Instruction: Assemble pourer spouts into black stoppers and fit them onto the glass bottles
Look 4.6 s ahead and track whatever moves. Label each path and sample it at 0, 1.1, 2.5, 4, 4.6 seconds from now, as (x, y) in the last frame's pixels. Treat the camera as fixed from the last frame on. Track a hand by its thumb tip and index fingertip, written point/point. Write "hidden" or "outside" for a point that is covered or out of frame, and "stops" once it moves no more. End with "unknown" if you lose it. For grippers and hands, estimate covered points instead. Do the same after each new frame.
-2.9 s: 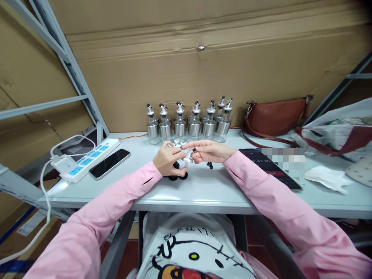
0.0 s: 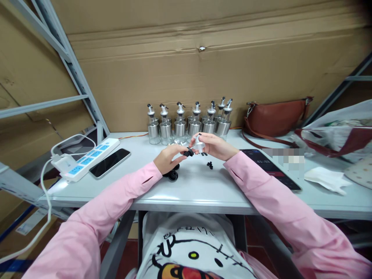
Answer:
silver pourer spout: (198, 144) (195, 142) (192, 144) (188, 147) (187, 144)
left hand: (186, 157)/(188, 153) (183, 155)/(183, 154) (182, 154)/(183, 150) (180, 154)/(187, 146) (183, 155)/(187, 144)
right hand: (198, 138)/(193, 141) (195, 140)/(194, 138) (193, 144)/(192, 142) (190, 147)/(187, 144) (189, 146)/(186, 140)

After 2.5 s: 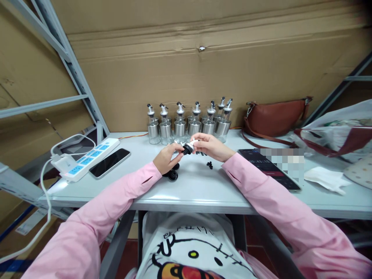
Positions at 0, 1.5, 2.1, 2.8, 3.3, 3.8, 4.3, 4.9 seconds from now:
silver pourer spout: (191, 144) (187, 147) (186, 144) hidden hidden (182, 149) hidden hidden
round black stopper: (187, 149) (184, 151) (185, 150) (184, 150) (182, 152) (182, 154) stops
left hand: (182, 154)/(183, 150) (179, 154)/(187, 146) (183, 155)/(186, 144) (184, 155)/(182, 147) (183, 157)/(177, 157) (182, 159)/(178, 159) (182, 161)/(177, 160) (180, 161)/(176, 162)
right hand: (192, 144)/(192, 142) (189, 147)/(187, 144) (189, 146)/(186, 140) (186, 155)/(186, 147) (186, 158)/(183, 149) (185, 160)/(184, 150) stops

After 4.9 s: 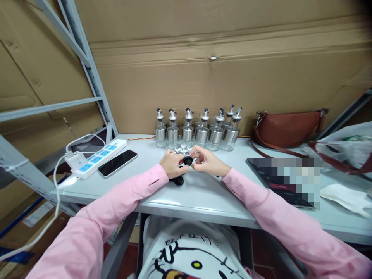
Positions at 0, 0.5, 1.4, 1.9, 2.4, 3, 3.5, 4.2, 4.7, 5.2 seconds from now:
silver pourer spout: hidden hidden hidden (190, 153) (191, 156) (192, 161) (194, 162) (192, 159) stops
round black stopper: (188, 160) (188, 161) (188, 161) (190, 156) (191, 160) (191, 165) (193, 166) (191, 165) stops
black spout lever: hidden hidden hidden hidden hidden (211, 158) (212, 160) (199, 144) (197, 149) (197, 151)
left hand: (186, 166)/(181, 167) (186, 165)/(180, 168) (187, 165)/(183, 168) (187, 160)/(185, 159) (191, 164)/(194, 157) (190, 167)/(195, 163) (193, 168)/(198, 163) (188, 168)/(194, 154) (187, 167)/(195, 146) (188, 166)/(195, 149)
right hand: (191, 167)/(192, 158) (192, 168)/(194, 159) (191, 167)/(190, 160) (193, 162)/(193, 154) (200, 159)/(198, 155) (214, 160)/(214, 162) (215, 163)/(218, 164) (202, 149)/(204, 149) (199, 154)/(202, 154) (197, 157)/(201, 157)

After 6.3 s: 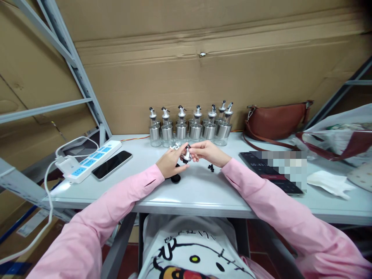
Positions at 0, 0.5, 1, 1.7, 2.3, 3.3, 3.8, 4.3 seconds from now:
right hand: (188, 151)/(192, 156) (192, 151)/(187, 151) (193, 157)/(188, 154) (191, 158)/(188, 154) (190, 157)/(186, 154) (191, 156)/(189, 157) (189, 156)/(185, 155) (188, 148)/(189, 150)

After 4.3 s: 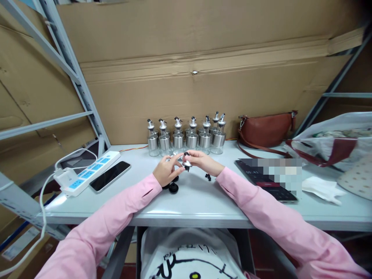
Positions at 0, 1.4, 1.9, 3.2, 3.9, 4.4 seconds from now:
silver pourer spout: (187, 162) hidden hidden (203, 140) (199, 149) (202, 140)
round black stopper: (187, 167) hidden hidden (207, 141) (202, 149) (200, 144)
black spout lever: (187, 154) hidden hidden hidden hidden (207, 136)
glass bottle with steel sleeve: hidden hidden (204, 126) (190, 159) (187, 166) (188, 167)
left hand: (184, 169)/(185, 156) (183, 173)/(189, 172) (183, 173)/(189, 172) (188, 177)/(185, 168) (189, 181)/(186, 162) (189, 181)/(185, 163)
right hand: (185, 157)/(186, 160) (206, 121)/(205, 121) (207, 114)/(207, 113) (190, 139)/(192, 138) (186, 150)/(188, 148) (200, 140)/(204, 133)

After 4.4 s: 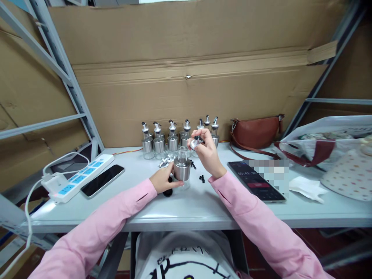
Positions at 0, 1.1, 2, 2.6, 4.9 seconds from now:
silver pourer spout: (195, 143) (185, 143) (184, 147) (204, 124) (200, 122)
round black stopper: (192, 147) (183, 149) (182, 153) (201, 130) hidden
black spout lever: (199, 139) (189, 135) (187, 141) (207, 116) (200, 118)
glass bottle with steel sleeve: (182, 170) (182, 170) (182, 171) (196, 150) hidden
right hand: (192, 143)/(196, 136) (185, 139)/(183, 132) (184, 143)/(178, 137) (196, 136)/(198, 115) unknown

